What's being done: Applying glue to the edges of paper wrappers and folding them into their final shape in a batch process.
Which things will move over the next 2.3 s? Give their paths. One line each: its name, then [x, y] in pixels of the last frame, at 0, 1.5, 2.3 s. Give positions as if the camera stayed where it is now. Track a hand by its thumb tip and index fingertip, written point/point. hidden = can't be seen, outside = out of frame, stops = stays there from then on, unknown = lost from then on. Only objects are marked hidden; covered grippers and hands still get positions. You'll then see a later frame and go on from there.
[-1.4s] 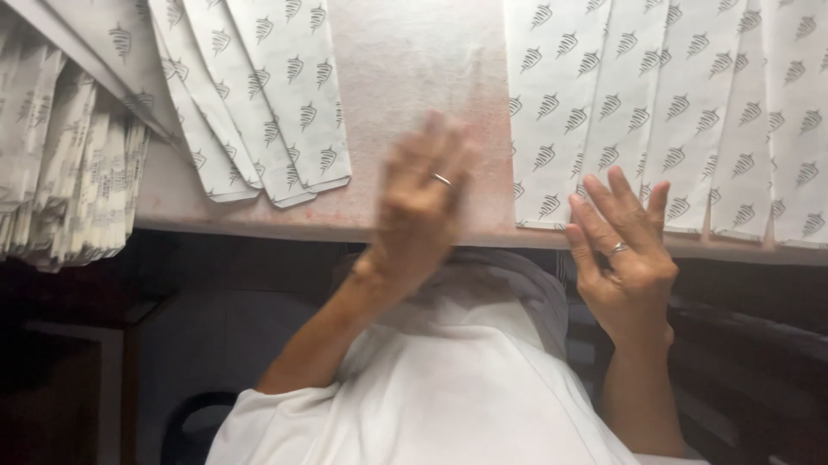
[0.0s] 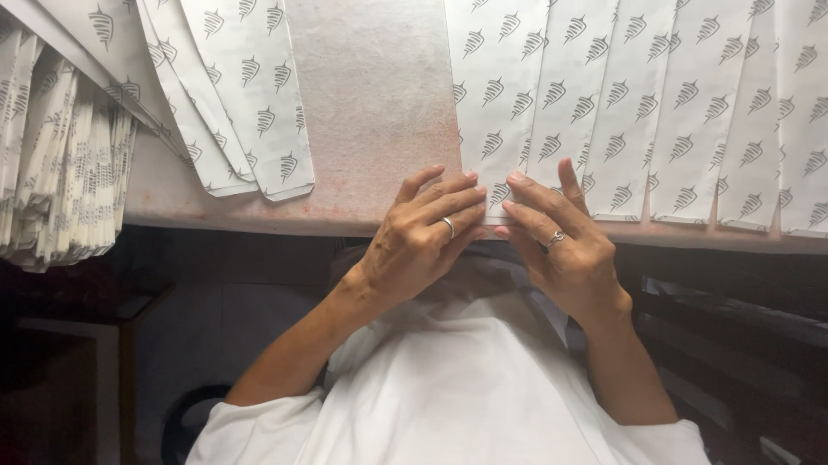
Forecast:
white leaf-printed paper wrapper: [256, 80] [215, 88] [386, 98]
left hand: [488, 222]/[485, 211] [348, 149]/[289, 103] [438, 216]/[425, 169]
right hand: [501, 225]/[506, 205] [499, 206]/[495, 211] [502, 209]/[485, 206]

